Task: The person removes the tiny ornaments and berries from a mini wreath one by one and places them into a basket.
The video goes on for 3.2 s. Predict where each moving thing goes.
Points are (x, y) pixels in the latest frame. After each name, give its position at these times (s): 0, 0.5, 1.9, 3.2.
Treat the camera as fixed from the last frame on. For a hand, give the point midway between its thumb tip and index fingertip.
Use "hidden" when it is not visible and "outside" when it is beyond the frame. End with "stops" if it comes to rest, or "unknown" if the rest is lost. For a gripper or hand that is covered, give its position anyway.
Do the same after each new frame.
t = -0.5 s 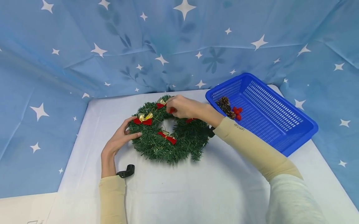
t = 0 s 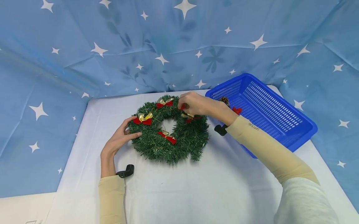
small red berry ornament: (184, 106) (199, 103) (229, 102) hidden
right hand: (184, 110) (200, 106) (231, 105) (235, 109)

